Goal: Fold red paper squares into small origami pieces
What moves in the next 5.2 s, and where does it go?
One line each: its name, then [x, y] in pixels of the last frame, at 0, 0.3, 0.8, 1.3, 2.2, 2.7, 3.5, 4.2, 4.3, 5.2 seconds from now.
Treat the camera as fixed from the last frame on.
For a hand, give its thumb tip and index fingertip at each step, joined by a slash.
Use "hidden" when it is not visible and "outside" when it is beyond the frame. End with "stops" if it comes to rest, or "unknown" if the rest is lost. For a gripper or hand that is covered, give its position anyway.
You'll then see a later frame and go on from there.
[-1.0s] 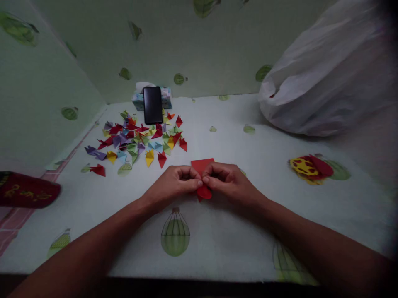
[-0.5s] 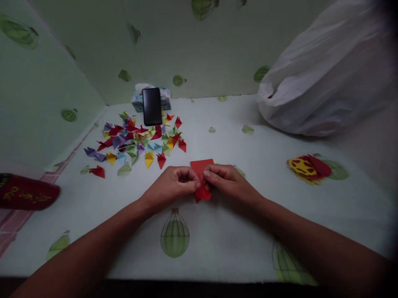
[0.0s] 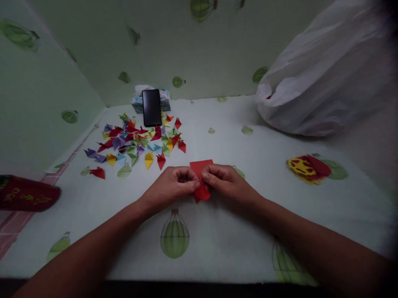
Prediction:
partly folded red origami paper: [201, 190] [200, 186] [201, 186] [198, 183] [196, 177] [200, 173] [200, 172] [203, 172] [202, 175] [202, 180]
left hand: [202, 185]/[198, 187] [199, 177]/[196, 179] [203, 177]/[198, 176] [198, 174]/[193, 177] [192, 172]/[186, 167] [201, 172]/[197, 169] [202, 177]/[193, 176] [206, 175]/[196, 180] [202, 171]/[196, 179] [208, 181]/[201, 177]
right hand: [199, 175]/[207, 188] [197, 178]/[201, 180] [198, 178]/[204, 181] [199, 176]/[202, 180] [203, 175]/[206, 182] [207, 175]/[209, 182] [205, 175]/[203, 166] [202, 174]/[200, 172] [202, 173]/[200, 172] [204, 175]/[205, 174]

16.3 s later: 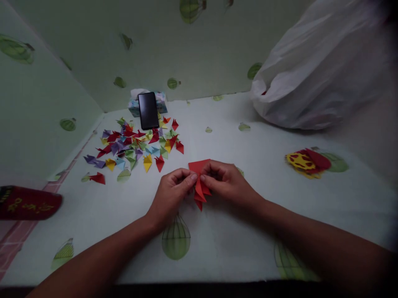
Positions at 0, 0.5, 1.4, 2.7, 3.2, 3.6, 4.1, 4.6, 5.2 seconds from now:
right hand: [201, 178]/[207, 183] [200, 178]/[207, 184] [196, 174]/[202, 181] [197, 184]/[202, 182] [202, 183]/[203, 184] [198, 180]/[204, 183] [198, 175]/[205, 183] [195, 181]/[203, 183] [194, 182]/[202, 183]

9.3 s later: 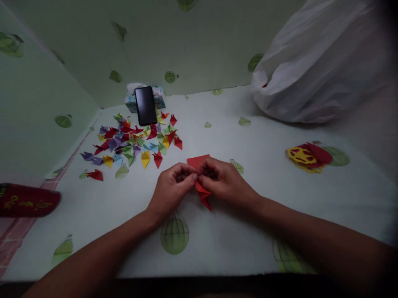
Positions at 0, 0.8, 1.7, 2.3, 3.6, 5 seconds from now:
partly folded red origami paper: [203, 191] [202, 189] [202, 188] [201, 188] [194, 184] [197, 186]
left hand: [199, 174]/[197, 175] [198, 171]/[198, 176] [198, 172]/[197, 177] [198, 175]/[195, 178] [193, 167]/[192, 178] [195, 168]/[195, 171]
right hand: [200, 178]/[203, 180] [201, 175]/[203, 179] [203, 175]/[202, 178] [201, 174]/[201, 178] [196, 179]/[193, 183] [196, 179]/[200, 179]

